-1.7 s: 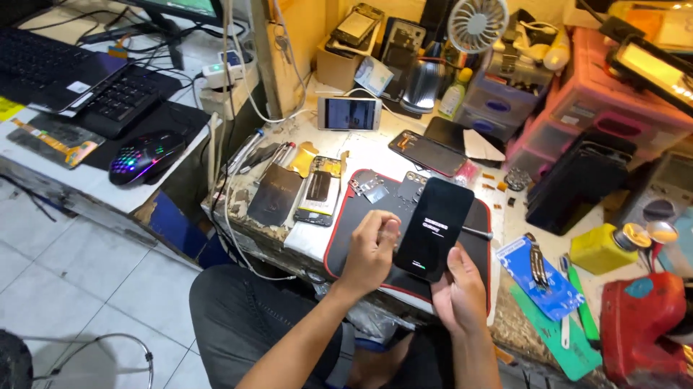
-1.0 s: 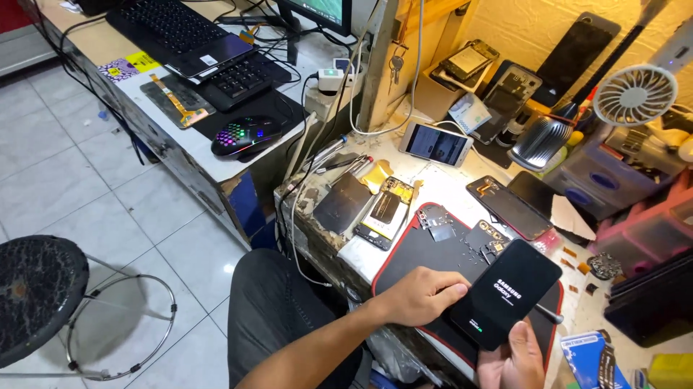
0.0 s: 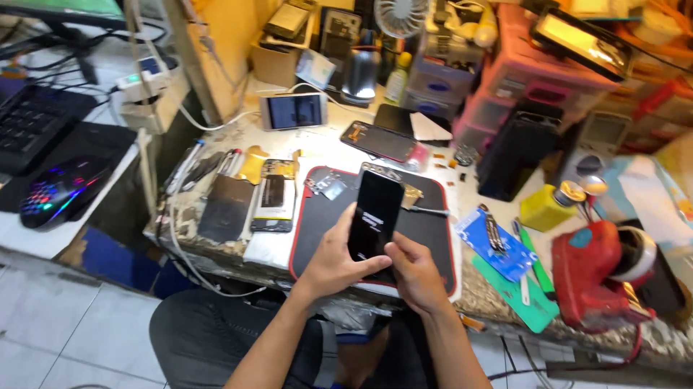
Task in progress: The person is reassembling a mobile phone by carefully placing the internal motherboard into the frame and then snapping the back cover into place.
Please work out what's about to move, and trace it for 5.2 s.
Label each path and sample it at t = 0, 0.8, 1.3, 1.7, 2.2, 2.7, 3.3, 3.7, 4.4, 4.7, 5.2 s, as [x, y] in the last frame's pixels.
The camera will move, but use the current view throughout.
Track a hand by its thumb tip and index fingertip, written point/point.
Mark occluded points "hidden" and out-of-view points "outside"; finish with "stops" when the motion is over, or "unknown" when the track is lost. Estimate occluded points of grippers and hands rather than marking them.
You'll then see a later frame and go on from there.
Samsung phone with open back: [375, 216] [357, 216] [344, 216] [329, 201] [327, 207] [325, 210] [344, 247] [349, 245] [366, 239] [426, 210] [370, 241]
left hand: [389, 259]/[369, 199] [371, 257]/[355, 202] [365, 243]/[344, 200] [350, 230]/[337, 200] [339, 225]/[337, 197] [304, 234]/[353, 206] [329, 227]/[364, 221] [336, 227]/[363, 216] [321, 174]/[325, 173] [303, 165]/[305, 152] [344, 231]/[344, 188]
right hand: [385, 246]/[375, 231] [385, 246]/[373, 231] [384, 248]/[369, 242] [382, 251]/[370, 247] [379, 251]/[367, 247] [380, 247]/[369, 242] [374, 270]/[364, 217] [390, 262]/[378, 197] [387, 265]/[377, 212] [467, 227]/[405, 213] [389, 271]/[380, 215]

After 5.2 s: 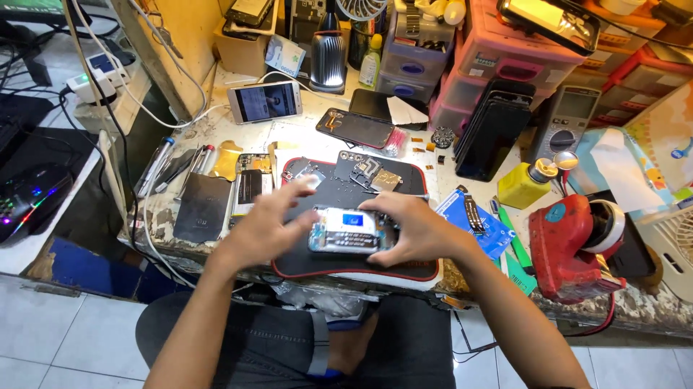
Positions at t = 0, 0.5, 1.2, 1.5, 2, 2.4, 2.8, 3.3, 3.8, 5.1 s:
dark phone back cover: [375, 173] [375, 173] [375, 173] [375, 173] [376, 164] [388, 156] [357, 173] [367, 115] [362, 116] [357, 118]
motherboard cover plate with metal shield: [376, 177] [376, 177] [341, 167] [330, 175] [329, 174] [334, 177] [334, 177] [334, 177] [334, 177] hidden
left hand: [322, 225]/[320, 181] [331, 259]/[337, 186] [329, 258]/[336, 195] [328, 209]/[337, 191] [329, 198]/[333, 188] [332, 197]/[335, 184] [345, 159]/[348, 171] [340, 120]/[343, 123] [343, 124]/[341, 121] [356, 125]/[356, 115]
right hand: [370, 261]/[358, 205] [362, 236]/[358, 200] [342, 179]/[342, 149] [380, 171]/[380, 149] [393, 172]/[399, 152] [407, 163]/[407, 155] [377, 181]/[380, 180] [380, 135]/[385, 131] [377, 147]/[379, 145] [370, 142]/[367, 143]

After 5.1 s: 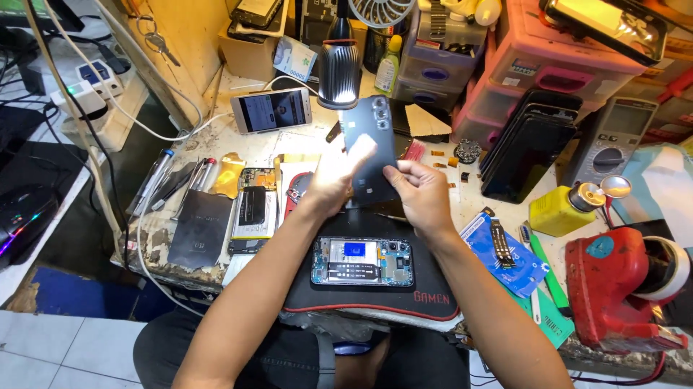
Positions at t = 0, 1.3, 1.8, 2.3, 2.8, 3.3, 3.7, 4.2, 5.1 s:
dark phone back cover: [370, 151] [365, 154] [362, 155] [359, 155] [362, 156] [350, 150] [349, 149] [345, 150] [326, 133]
left hand: [370, 144]/[370, 132] [379, 150]/[368, 134] [379, 150]/[362, 133] [372, 148]/[356, 130] [373, 148]/[360, 135] [364, 141]/[348, 126] [373, 137]/[338, 121] [364, 133]/[333, 116] [341, 126]/[329, 111]
right hand: [385, 163]/[382, 163] [390, 165]/[388, 175] [390, 167]/[389, 177] [389, 166]/[384, 174] [386, 159]/[379, 168] [375, 163]/[371, 170] [380, 162]/[374, 169] [378, 165]/[372, 165] [380, 179]/[365, 172]

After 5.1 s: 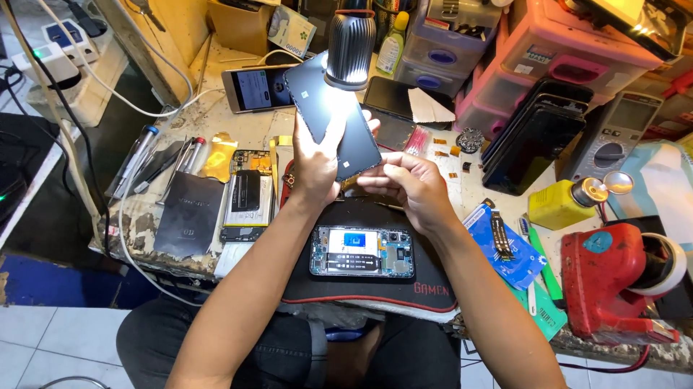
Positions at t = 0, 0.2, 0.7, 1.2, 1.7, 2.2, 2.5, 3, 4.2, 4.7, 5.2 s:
dark phone back cover: [332, 117] [337, 119] [356, 132] [356, 132] [360, 134] [355, 131] [357, 132] [359, 132] [359, 136] [356, 133] [361, 136]
left hand: [350, 109]/[335, 92] [351, 113]/[342, 97] [370, 127]/[361, 110] [370, 126]/[365, 114] [374, 129]/[369, 115] [370, 127]/[363, 115] [370, 128]/[364, 115] [371, 128]/[364, 115] [371, 130]/[365, 117] [369, 127]/[363, 112] [373, 129]/[367, 115]
right hand: [386, 168]/[370, 160] [385, 165]/[374, 169] [362, 190]/[367, 191] [368, 193]/[367, 197] [365, 195]/[361, 195] [370, 193]/[366, 192] [367, 192]/[366, 193] [369, 193]/[369, 193] [368, 196]/[369, 192] [380, 193]/[379, 192] [376, 196]/[376, 197]

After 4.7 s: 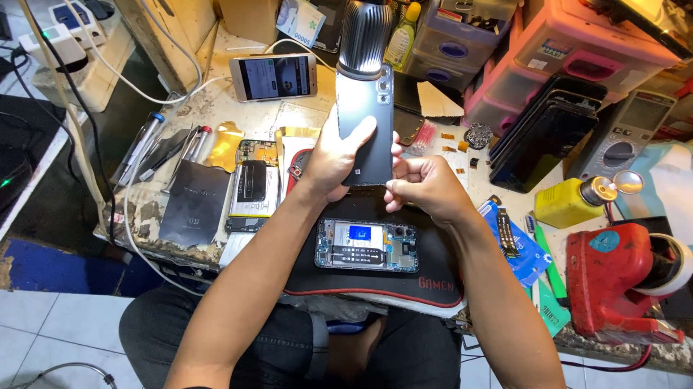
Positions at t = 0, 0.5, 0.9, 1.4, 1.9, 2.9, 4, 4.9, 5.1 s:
dark phone back cover: [365, 125] [370, 129] [364, 124] [363, 125] [364, 124] [346, 126] [399, 162] [386, 187] [384, 189]
left hand: [379, 119]/[372, 104] [383, 122]/[377, 107] [381, 119]/[375, 107] [378, 120]/[371, 111] [377, 120]/[370, 108] [365, 124]/[353, 111] [382, 120]/[425, 161] [402, 149]/[424, 136] [403, 155]/[426, 143]
right hand: [387, 187]/[387, 186] [383, 190]/[383, 191] [391, 188]/[379, 189] [384, 187]/[381, 191] [384, 187]/[379, 189] [383, 170]/[380, 172] [453, 130]/[440, 132] [438, 144]/[431, 145] [440, 152]/[433, 152]

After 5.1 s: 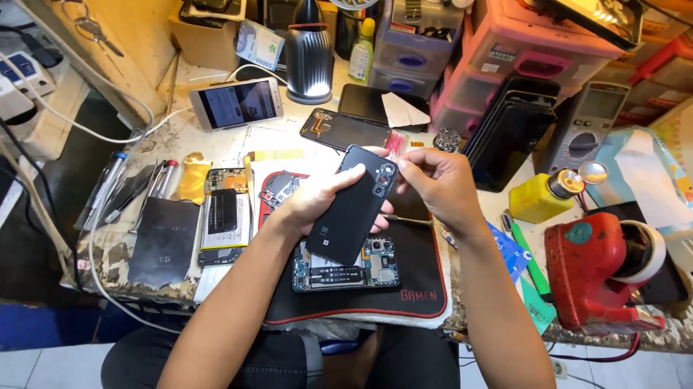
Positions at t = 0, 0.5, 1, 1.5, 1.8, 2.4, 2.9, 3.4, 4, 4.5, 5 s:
left hand: [364, 170]/[387, 155] [371, 180]/[391, 163] [369, 178]/[389, 162] [368, 177]/[388, 162] [369, 176]/[387, 161] [367, 173]/[388, 159] [366, 173]/[384, 158] [365, 173]/[383, 157] [373, 180]/[383, 176] [384, 188]/[386, 181] [392, 194]/[392, 184]
right hand: [401, 163]/[395, 164] [398, 172]/[395, 172] [399, 178]/[394, 172] [398, 177]/[394, 169] [397, 174]/[394, 169] [397, 173]/[392, 166] [397, 171]/[392, 165] [396, 165]/[391, 163] [420, 151]/[429, 176] [389, 177]/[383, 169] [388, 178]/[384, 173]

